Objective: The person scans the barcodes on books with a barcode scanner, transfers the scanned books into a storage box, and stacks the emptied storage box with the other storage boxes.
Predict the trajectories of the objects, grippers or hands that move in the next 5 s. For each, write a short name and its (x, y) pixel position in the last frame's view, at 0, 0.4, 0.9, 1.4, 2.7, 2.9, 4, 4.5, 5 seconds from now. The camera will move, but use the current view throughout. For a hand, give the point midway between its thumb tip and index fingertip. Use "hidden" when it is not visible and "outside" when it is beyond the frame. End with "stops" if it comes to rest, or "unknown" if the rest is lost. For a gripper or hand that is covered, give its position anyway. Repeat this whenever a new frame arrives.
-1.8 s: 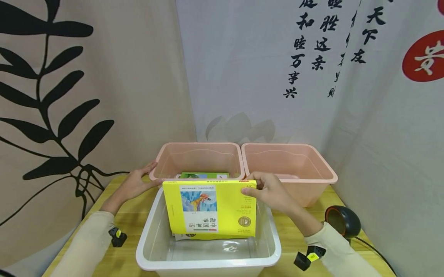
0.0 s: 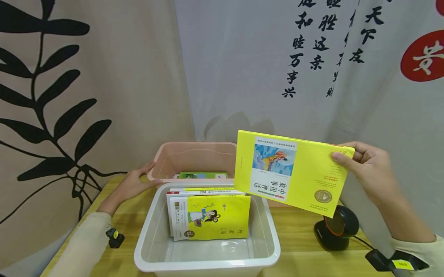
yellow book with blue cover picture: (291, 172) (319, 177) (339, 195) (348, 217) (349, 233) (340, 218) (288, 154) (250, 143) (219, 143)
right hand: (326, 154) (355, 157) (374, 171) (374, 190) (374, 204) (368, 195) (317, 133) (276, 123) (243, 123)

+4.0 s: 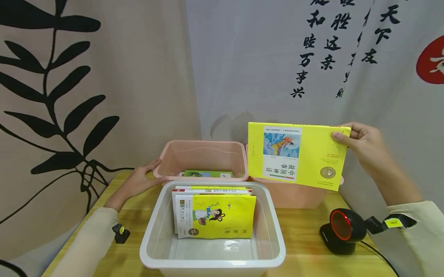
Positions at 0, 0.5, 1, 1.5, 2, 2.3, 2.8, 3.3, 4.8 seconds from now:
yellow book with blue cover picture: (296, 155) (258, 143) (225, 143) (200, 150) (199, 161) (199, 166) (200, 170) (207, 171) (207, 174)
right hand: (327, 135) (285, 123) (250, 123) (223, 132) (218, 146) (217, 152) (216, 157) (222, 156) (240, 186)

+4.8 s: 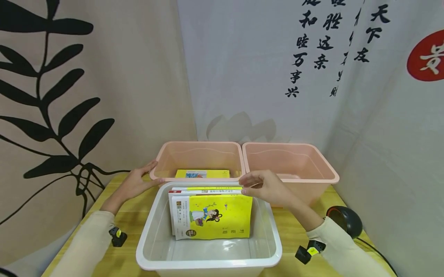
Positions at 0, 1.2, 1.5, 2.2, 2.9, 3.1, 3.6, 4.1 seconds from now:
yellow book with cartoon girl: (212, 217) (212, 219) (212, 221) (209, 219) (214, 212) (213, 210) (215, 199) (228, 186)
right hand: (236, 186) (235, 204) (236, 207) (230, 204) (235, 192) (235, 189) (241, 178) (259, 164)

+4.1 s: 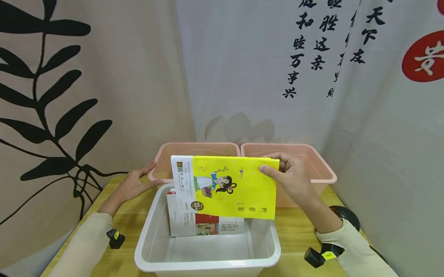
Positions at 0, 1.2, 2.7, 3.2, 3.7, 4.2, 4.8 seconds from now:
yellow book with cartoon girl: (226, 186) (283, 181) (344, 210) (351, 229) (355, 239) (347, 228) (333, 201)
right hand: (256, 165) (318, 159) (374, 185) (363, 199) (365, 208) (364, 200) (362, 178)

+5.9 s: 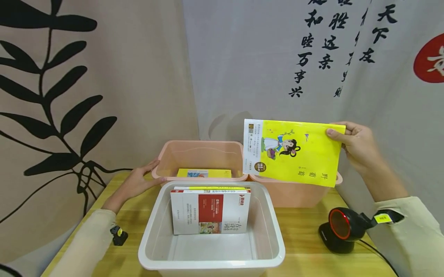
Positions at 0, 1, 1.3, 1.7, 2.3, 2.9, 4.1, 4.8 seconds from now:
yellow book with cartoon girl: (292, 152) (228, 146) (216, 147) (205, 150) (198, 161) (200, 169) (205, 175) (205, 175)
right hand: (321, 130) (251, 126) (239, 127) (225, 130) (215, 146) (218, 156) (227, 153) (237, 168)

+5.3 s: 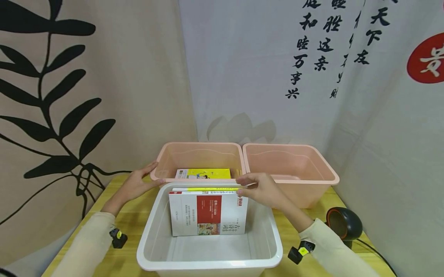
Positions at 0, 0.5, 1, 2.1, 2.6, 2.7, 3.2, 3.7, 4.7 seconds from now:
white book with red cover panel: (209, 214) (209, 214) (209, 215) (209, 217) (210, 212) (211, 210) (212, 200) (227, 185) (290, 177)
right hand: (232, 186) (232, 193) (231, 197) (232, 204) (234, 194) (235, 192) (241, 181) (262, 163) (325, 156)

